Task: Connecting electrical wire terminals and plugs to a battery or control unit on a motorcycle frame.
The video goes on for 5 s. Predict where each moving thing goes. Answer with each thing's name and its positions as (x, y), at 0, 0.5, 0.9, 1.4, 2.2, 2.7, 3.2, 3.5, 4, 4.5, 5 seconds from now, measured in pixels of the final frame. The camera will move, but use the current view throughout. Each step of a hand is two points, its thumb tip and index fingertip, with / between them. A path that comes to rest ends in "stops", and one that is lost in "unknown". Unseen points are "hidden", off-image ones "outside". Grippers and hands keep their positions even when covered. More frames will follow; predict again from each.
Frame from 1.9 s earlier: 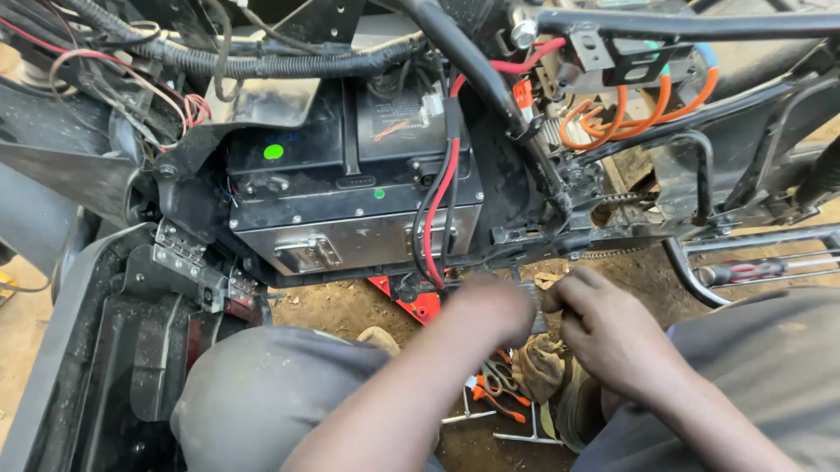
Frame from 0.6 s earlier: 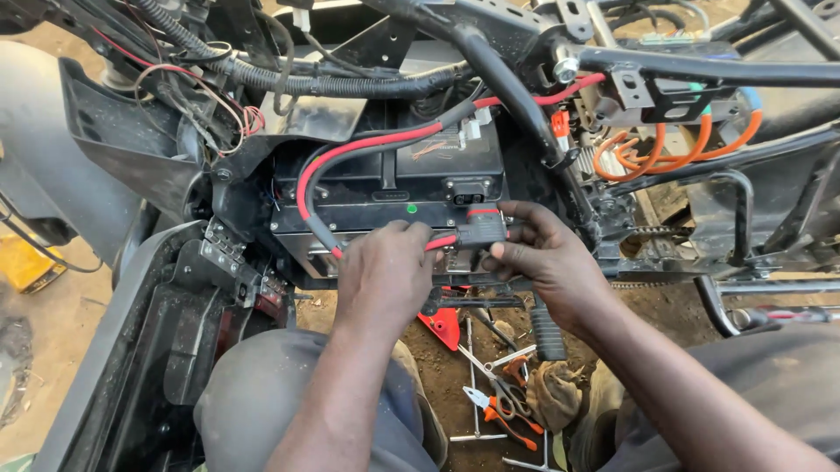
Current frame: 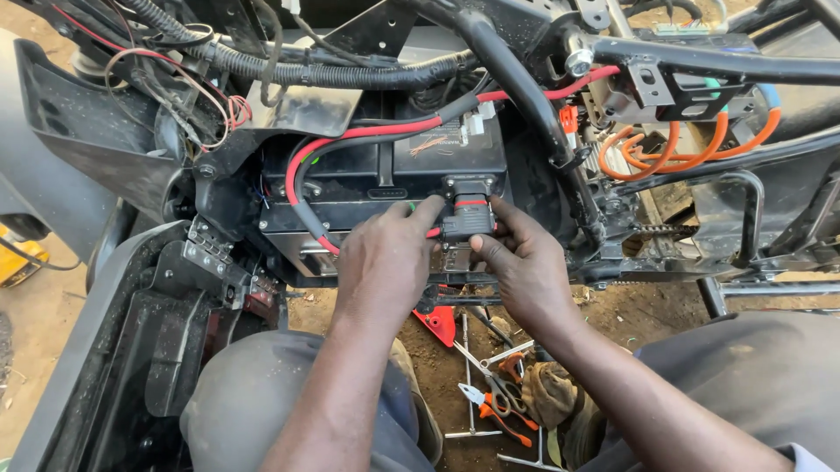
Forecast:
left hand: (434, 247)/(437, 205) (456, 240)/(453, 203) (453, 239)/(451, 205) (451, 237)/(452, 204) (451, 233)/(451, 203) (452, 236)/(451, 203) (454, 236)/(450, 203) (455, 238)/(447, 196) (454, 233)/(449, 196) (446, 231)/(449, 199) (446, 231)/(449, 199)
right hand: (473, 237)/(491, 201) (473, 230)/(489, 195) (466, 228)/(487, 194) (469, 225)/(492, 194) (470, 228)/(491, 195) (472, 229)/(492, 195) (470, 227)/(490, 195) (472, 229)/(492, 196) (463, 230)/(500, 164) (446, 222)/(496, 148) (448, 216)/(493, 146)

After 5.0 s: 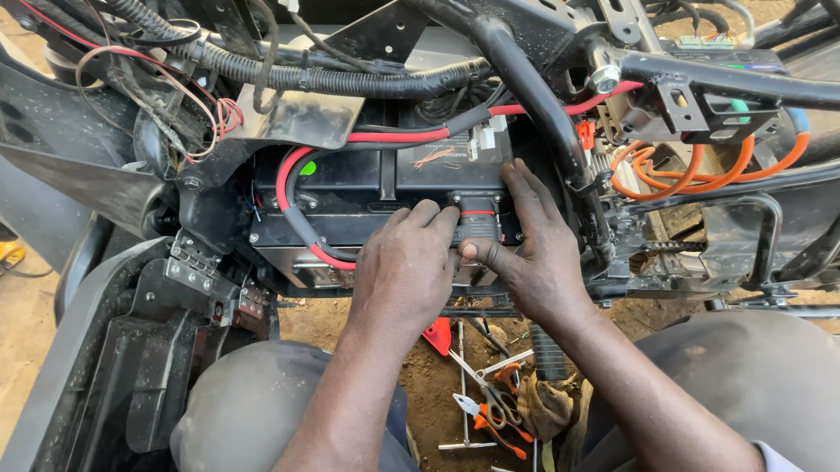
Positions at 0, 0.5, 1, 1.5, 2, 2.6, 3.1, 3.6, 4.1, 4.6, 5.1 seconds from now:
right hand: (456, 237)/(505, 161) (456, 236)/(505, 160) (455, 238)/(506, 164) (456, 241)/(508, 167) (463, 238)/(501, 212) stops

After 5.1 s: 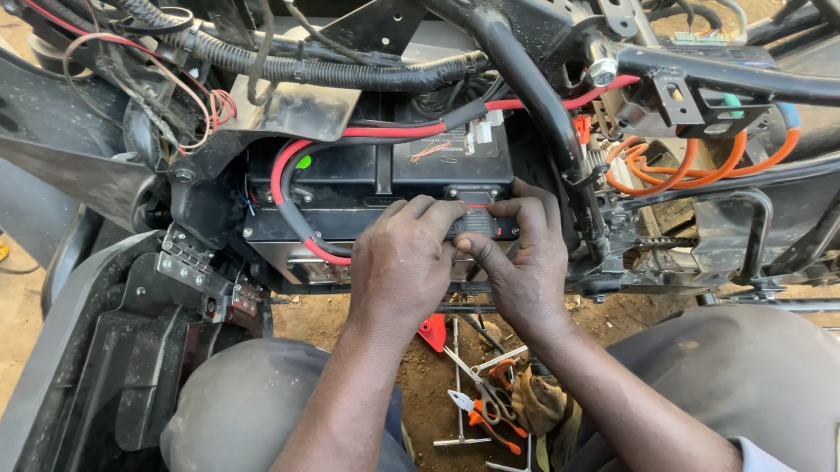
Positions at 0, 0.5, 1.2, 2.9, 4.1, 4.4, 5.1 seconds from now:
black power plug on red and black cable: (475, 220) (476, 219) (475, 221) (456, 222) stops
left hand: (451, 242)/(461, 208) (449, 243)/(462, 208) (446, 248)/(456, 207) (366, 255)/(373, 259) (420, 199)/(421, 161) (424, 196)/(425, 158) (430, 191)/(434, 154)
right hand: (456, 230)/(494, 204) (457, 232)/(494, 207) (456, 235)/(494, 208) (419, 327)/(427, 313) (446, 190)/(452, 144) (444, 190)/(460, 148) (458, 184)/(456, 173)

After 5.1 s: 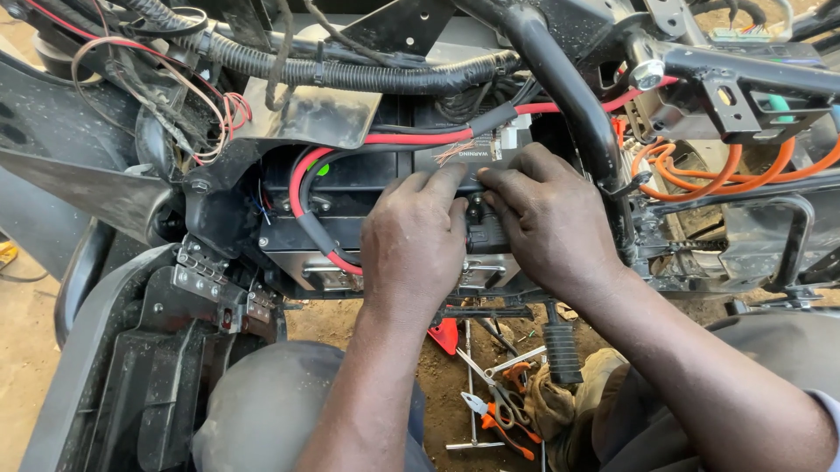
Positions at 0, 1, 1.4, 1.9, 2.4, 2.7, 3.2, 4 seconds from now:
short copper wire strand: (454, 151) (454, 151) (454, 151) (454, 151) (454, 151) (466, 163) (487, 186) hidden
left hand: (456, 200)/(461, 161) (461, 195)/(474, 176) (461, 194)/(477, 184) (469, 191)/(478, 185) (473, 185)/(482, 179) (472, 178)/(481, 175) (461, 179)/(486, 169) (487, 194)/(501, 199)
right hand: (484, 192)/(482, 180) (489, 192)/(483, 176) (484, 194)/(484, 184) (501, 187)/(488, 177) (501, 188)/(490, 177) (490, 189)/(491, 180) (510, 190)/(496, 193) (510, 196)/(502, 198)

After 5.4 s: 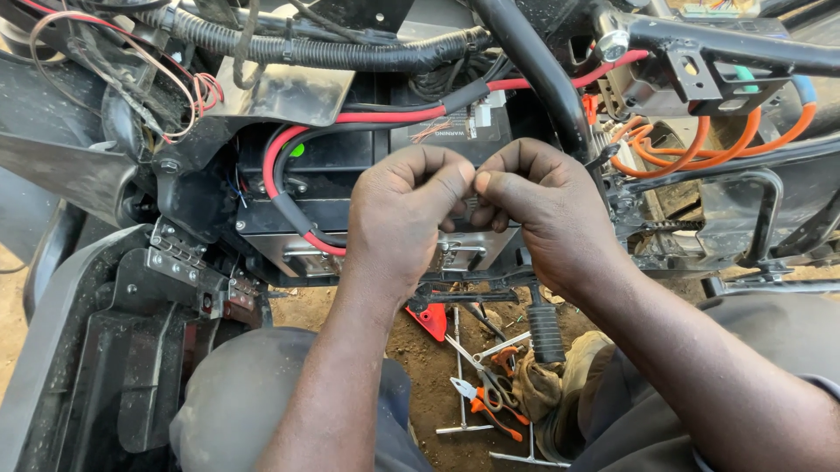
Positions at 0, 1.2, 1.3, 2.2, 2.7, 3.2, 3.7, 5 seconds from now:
short copper wire strand: hidden (537, 144) (524, 154) (506, 137) (493, 127) (497, 128) (498, 130) hidden
left hand: (458, 168)/(471, 169) (464, 127)/(470, 118) (472, 124)/(477, 121) (484, 100)/(492, 109) (487, 100)/(488, 108) (480, 115)/(485, 111) stops
right hand: (480, 178)/(479, 180) (546, 155)/(546, 161) (534, 162)/(533, 169) (517, 144)/(513, 151) (507, 130)/(502, 133) (516, 134)/(506, 141) (507, 140)/(502, 147) (510, 131)/(505, 139)

